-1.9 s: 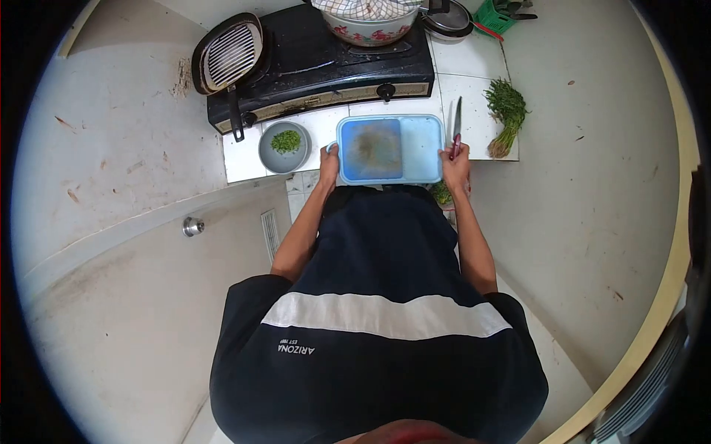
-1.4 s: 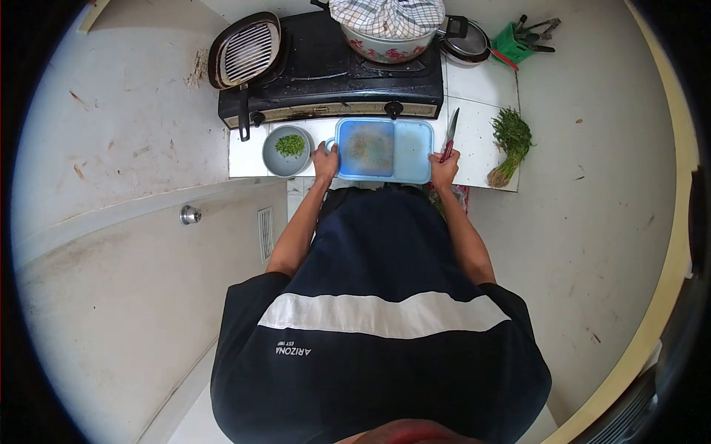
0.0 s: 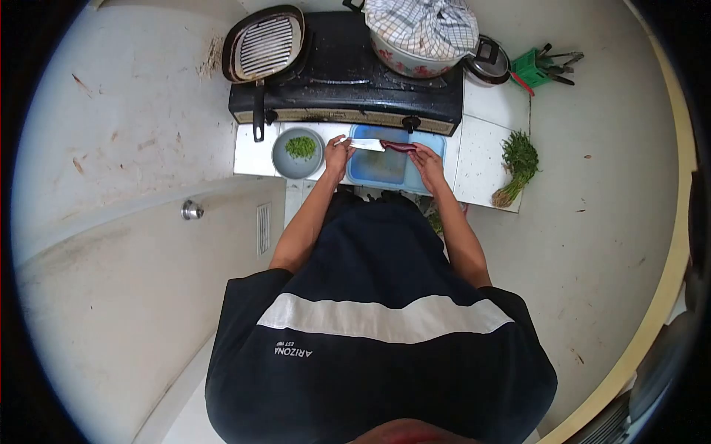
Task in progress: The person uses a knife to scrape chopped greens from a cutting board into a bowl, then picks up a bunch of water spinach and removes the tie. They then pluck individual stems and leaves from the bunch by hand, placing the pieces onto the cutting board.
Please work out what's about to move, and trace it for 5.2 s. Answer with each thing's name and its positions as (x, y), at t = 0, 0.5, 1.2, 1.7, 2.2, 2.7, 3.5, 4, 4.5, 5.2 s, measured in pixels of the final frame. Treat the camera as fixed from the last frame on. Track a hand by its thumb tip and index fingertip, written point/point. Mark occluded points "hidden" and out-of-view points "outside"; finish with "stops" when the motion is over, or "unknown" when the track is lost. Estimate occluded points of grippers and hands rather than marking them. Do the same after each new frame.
bunch of water spinach: (518, 166) (518, 166) (518, 166) (518, 166) (518, 166) (516, 170) (467, 154) (444, 120) (409, 132) (405, 129)
thin straw-colored tie: hidden hidden hidden hidden hidden (515, 178) (462, 174) (445, 164) (406, 176) (409, 164)
left hand: (349, 140)/(344, 136) (344, 128)/(338, 124) (399, 154)/(404, 160) (441, 169)/(443, 176) (491, 184)/(492, 184) (498, 182)/(495, 185) (470, 160)/(468, 168) (448, 144)/(450, 153) (417, 161)/(415, 164) (408, 144)/(407, 150)
right hand: (418, 150)/(413, 144) (417, 142)/(417, 134) (434, 227)/(432, 223) (449, 220)/(444, 219) (508, 197)/(512, 204) (510, 193)/(508, 192) (446, 195)/(462, 189) (445, 179)/(461, 177) (406, 183)/(415, 181) (417, 177)/(418, 168)

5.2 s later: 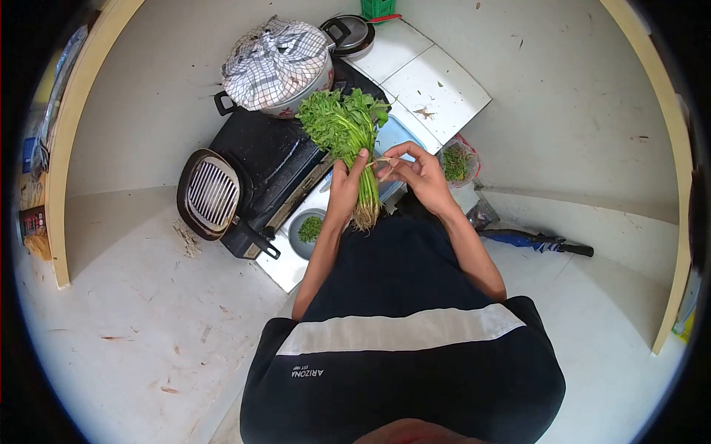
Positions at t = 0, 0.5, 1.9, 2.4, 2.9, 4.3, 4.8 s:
bunch of water spinach: (351, 143) (351, 141) (343, 139) (346, 150) (331, 158) (362, 164) (360, 163)
thin straw-colored tie: (379, 162) (379, 177) (384, 150) (408, 143) (457, 132) hidden hidden
left hand: (362, 150)/(368, 154) (364, 157)/(364, 164) (366, 152)/(360, 156) (332, 157)/(363, 146) (313, 160)/(344, 147) (335, 163)/(354, 154) (341, 169)/(360, 177)
right hand: (393, 163)/(386, 158) (384, 173)/(380, 184) (380, 163)/(380, 164) (400, 146)/(396, 146) (456, 131)/(450, 128) (394, 182)/(391, 177) (389, 169)/(395, 162)

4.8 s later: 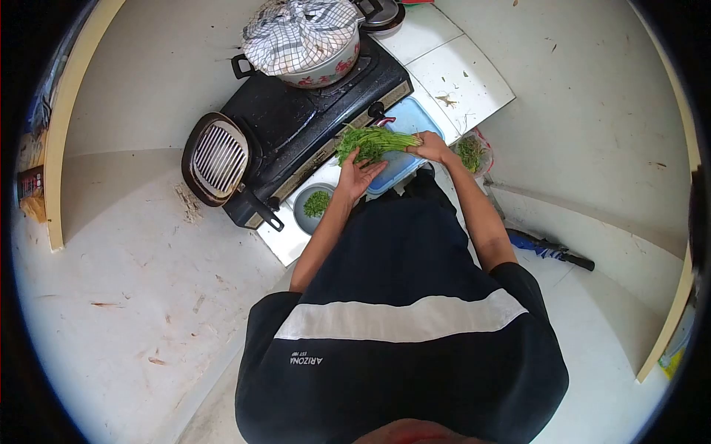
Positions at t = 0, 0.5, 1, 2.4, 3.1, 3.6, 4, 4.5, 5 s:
thin straw-colored tie: hidden (437, 137) (441, 154) (442, 110) (431, 111) stops
left hand: (356, 146)/(374, 157) (388, 156)/(387, 155) (427, 163)/(429, 161) (435, 105)/(432, 108) (429, 104)/(433, 105) (431, 108)/(437, 110) (429, 108)/(436, 110) (428, 108)/(434, 110) (428, 114)/(430, 111)
right hand: (405, 152)/(411, 146) (437, 137)/(431, 133) (464, 139)/(451, 136) (444, 111)/(445, 106) (464, 80)/(468, 73) (451, 91)/(450, 83) (450, 96)/(446, 91) (444, 79)/(440, 74) (444, 97)/(441, 91)

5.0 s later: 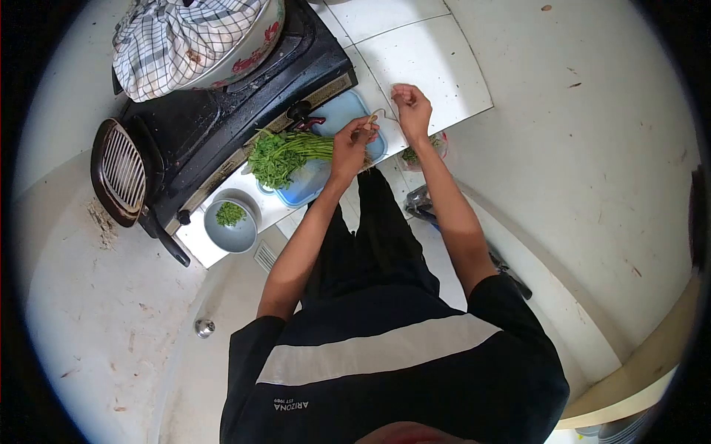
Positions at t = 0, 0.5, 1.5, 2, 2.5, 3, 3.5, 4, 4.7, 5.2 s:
bunch of water spinach: (298, 152) (298, 152) (298, 152) (298, 152) (298, 152) (298, 152) (298, 152) (294, 149) (287, 154) (265, 177)
thin straw-colored tie: (375, 115) (379, 133) (400, 204) (424, 180) hidden hidden hidden hidden hidden hidden
left hand: (370, 125)/(374, 118) (366, 142)/(371, 138) (397, 199)/(399, 196) (421, 172)/(421, 169) (435, 157)/(426, 145) (391, 189)/(388, 185) (358, 202)/(365, 199) (284, 201)/(295, 196) (300, 186)/(311, 176) (292, 215)/(289, 194)
right hand: (398, 96)/(396, 88) (388, 148)/(391, 138) (403, 209)/(406, 203) (429, 183)/(431, 176) (447, 166)/(451, 160) (405, 221)/(410, 215) (372, 209)/(371, 203) (317, 172)/(319, 139) (316, 182)/(310, 159) (303, 232)/(299, 195)

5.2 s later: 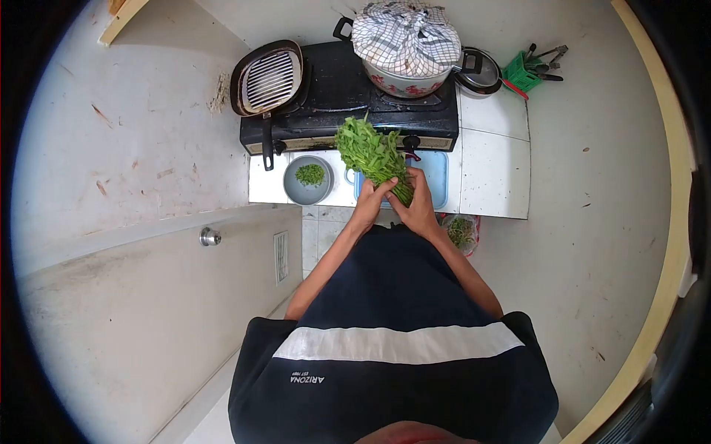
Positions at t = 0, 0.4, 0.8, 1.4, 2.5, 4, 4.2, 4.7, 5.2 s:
bunch of water spinach: (375, 159) (380, 147) (376, 137) (389, 128) (412, 152) (481, 159) stops
left hand: (394, 178)/(396, 169) (385, 166)/(396, 155) (359, 154)/(390, 134) (388, 138)/(399, 128) (400, 151)/(409, 143) (475, 162)/(466, 154) (472, 168)/(463, 148) (470, 179)/(475, 162) (469, 182)/(481, 167)
right hand: (390, 194)/(405, 171) (390, 184)/(411, 157) (378, 183)/(400, 153) (393, 155)/(411, 145) (420, 167)/(427, 161) (483, 165)/(487, 163) (489, 167)/(491, 166) (488, 165)/(493, 164) (491, 172)/(496, 166)

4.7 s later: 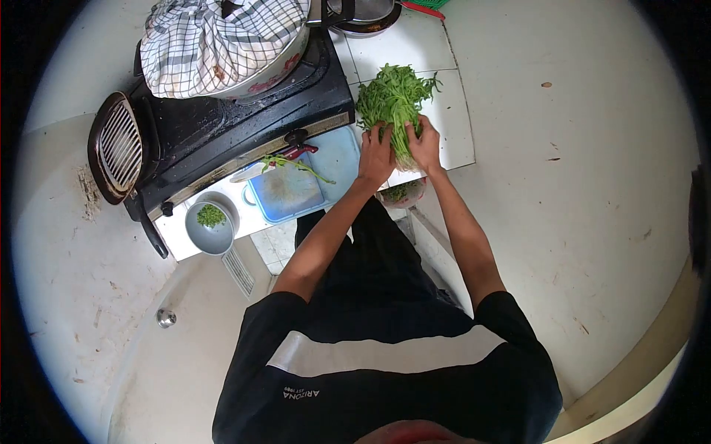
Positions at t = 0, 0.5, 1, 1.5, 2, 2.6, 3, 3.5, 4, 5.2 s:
leafy water spinach stalks: hidden hidden hidden hidden hidden (382, 80) (381, 110) (384, 111) (392, 117) (342, 127)
left hand: (389, 149)/(389, 125) (389, 154)/(399, 130) (389, 145)/(394, 128) (400, 152)/(403, 134) (390, 125)/(388, 118) (359, 122)/(355, 104) (371, 136)/(372, 126) (377, 134)/(376, 125) (397, 138)/(394, 132) (337, 148)/(344, 139)
right hand: (408, 124)/(415, 118) (414, 129)/(420, 119) (430, 119)/(435, 112) (427, 126)/(433, 120) (422, 124)/(432, 111) (431, 122)/(436, 117) (433, 125)/(435, 121) (446, 127)/(447, 123) (436, 141)/(437, 134) (385, 128)/(392, 124)

